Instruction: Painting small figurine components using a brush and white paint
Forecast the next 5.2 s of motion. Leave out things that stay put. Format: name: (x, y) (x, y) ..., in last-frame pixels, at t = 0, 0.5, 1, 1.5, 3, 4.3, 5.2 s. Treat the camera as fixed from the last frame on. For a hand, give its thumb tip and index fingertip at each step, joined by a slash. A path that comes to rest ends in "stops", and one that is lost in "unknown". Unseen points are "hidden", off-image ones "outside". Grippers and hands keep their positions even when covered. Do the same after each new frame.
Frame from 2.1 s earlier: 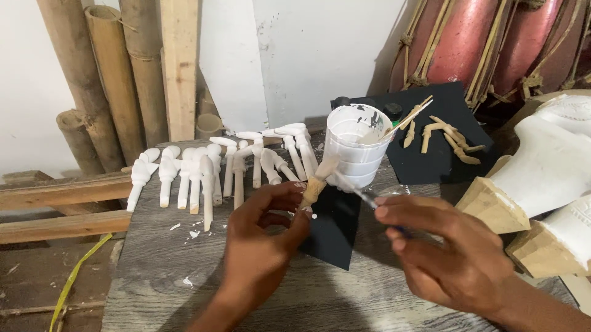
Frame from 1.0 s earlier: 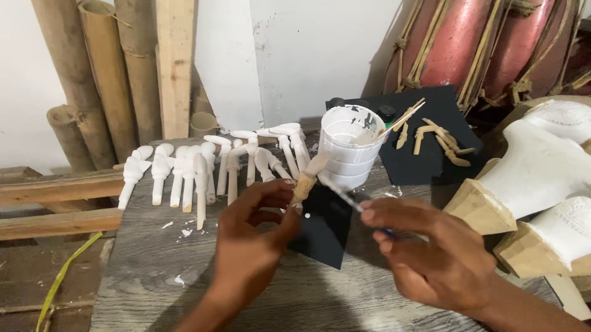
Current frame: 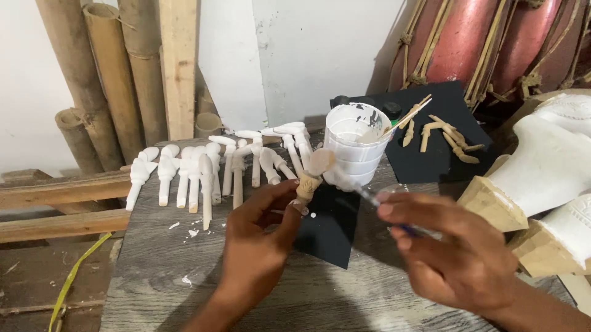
thin blue-handled paintbrush: (374, 200) (368, 201) (382, 190) (374, 194) (397, 148) (418, 115) (348, 111)
right hand: (396, 237)/(404, 247) (398, 239)/(403, 248) (412, 229)/(411, 234) (401, 230)/(398, 235) (416, 171)/(416, 178) (425, 111)/(445, 109) (382, 123)/(348, 131)

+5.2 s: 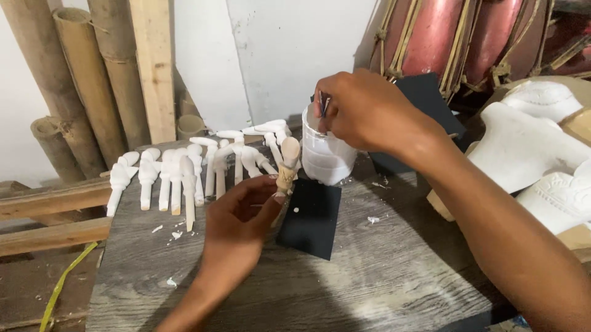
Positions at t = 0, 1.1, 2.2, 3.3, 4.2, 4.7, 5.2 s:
small carved wooden figurine hand: (287, 174) (297, 180) (296, 181) (299, 186) (300, 184) (296, 181) (298, 180)
thin blue-handled paintbrush: (322, 106) (358, 109) (399, 82) (376, 93) (401, 165) (368, 179) (370, 181)
left hand: (280, 196)/(282, 182) (287, 203)/(289, 184) (287, 206)/(289, 185) (289, 208)/(290, 188) (292, 203)/(295, 187) (287, 200)/(292, 183) (289, 201)/(290, 184)
right hand: (355, 115)/(323, 126) (349, 116)/(353, 110) (400, 71)/(413, 66) (366, 95)/(370, 88) (422, 160)/(437, 160) (399, 202)/(394, 197) (398, 213)/(389, 209)

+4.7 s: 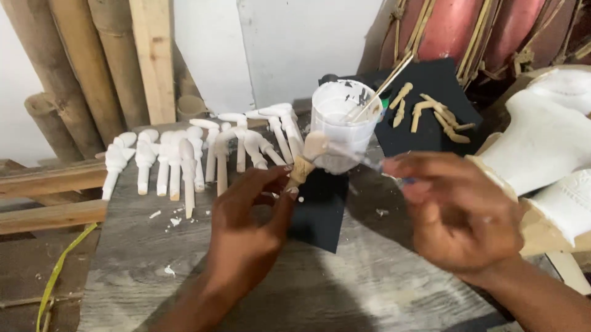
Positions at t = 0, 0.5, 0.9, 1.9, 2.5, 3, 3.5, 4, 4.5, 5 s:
thin blue-handled paintbrush: (383, 169) (386, 171) (380, 172) (388, 173) (360, 192) (356, 198) (352, 201) (360, 187) (374, 177) (376, 178)
right hand: (419, 196)/(412, 190) (416, 208)/(406, 203) (420, 218)/(404, 203) (426, 208)/(408, 206) (390, 224)/(386, 229) (385, 239)/(383, 240) (376, 239)/(373, 237) (392, 229)/(378, 226) (404, 226)/(391, 214) (400, 235)/(392, 213)

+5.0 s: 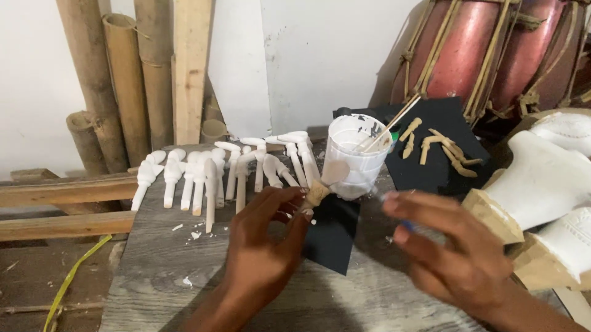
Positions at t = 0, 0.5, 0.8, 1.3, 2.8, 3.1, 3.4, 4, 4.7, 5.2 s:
thin blue-handled paintbrush: (384, 200) (360, 216) (375, 201) (360, 218) (362, 218) (373, 215) (360, 220) (377, 211) (380, 214) (377, 222)
right hand: (405, 253)/(398, 232) (378, 260)/(378, 249) (404, 244)/(392, 236) (376, 258)/(372, 250) (379, 261)/(374, 255) (404, 251)/(398, 245) (382, 258)/(379, 253) (411, 238)/(409, 231) (419, 245)/(414, 234) (413, 254)/(408, 247)

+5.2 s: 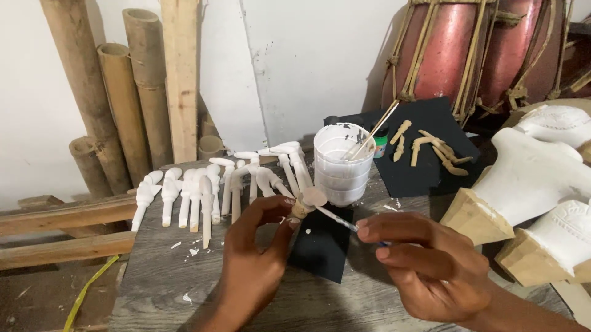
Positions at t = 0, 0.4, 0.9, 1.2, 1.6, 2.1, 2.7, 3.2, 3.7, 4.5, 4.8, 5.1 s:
thin blue-handled paintbrush: (356, 230) (366, 212) (366, 209) (364, 227) (357, 227) (356, 236) (359, 237) (361, 230) (362, 227) (354, 232) stops
left hand: (292, 221)/(293, 205) (293, 222)/(292, 205) (294, 222)/(295, 205) (293, 221)/(292, 206) (297, 226)/(293, 214) (302, 228)/(292, 216) (295, 223)/(293, 217) (296, 224)/(288, 221) (296, 225)/(291, 219) (292, 224)/(293, 223) stops
right hand: (392, 259)/(387, 252) (398, 241)/(391, 236) (398, 232)/(392, 226) (401, 253)/(400, 244) (388, 256)/(381, 252) (392, 262)/(385, 259) (393, 255)/(390, 254) (394, 251)/(390, 248) (395, 250)/(391, 243) (395, 265)/(382, 256) (395, 262)/(383, 256) (399, 264)/(383, 257)

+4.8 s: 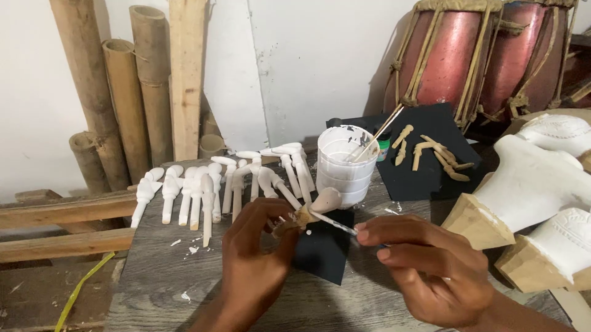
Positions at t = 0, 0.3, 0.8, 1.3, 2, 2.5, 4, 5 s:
small carved wooden figurine hand: (307, 214) (309, 215) (310, 216) (305, 212) (298, 212) (297, 204) (311, 217) (310, 217)
thin blue-handled paintbrush: (357, 233) (361, 232) (363, 243) (386, 211) (387, 218) (378, 222) (366, 218) (364, 218)
left hand: (293, 226)/(295, 223) (292, 223)/(296, 225) (296, 223)/(297, 223) (289, 222)/(293, 219) (287, 223)/(282, 201) (302, 227)/(295, 203) (310, 238)/(313, 219) (307, 241)/(313, 222)
right hand: (398, 264)/(386, 257) (403, 266)/(387, 258) (397, 269)/(392, 265) (425, 247)/(417, 234) (426, 252)/(423, 243) (419, 261)/(413, 248) (398, 252)/(386, 250) (388, 253)/(380, 249)

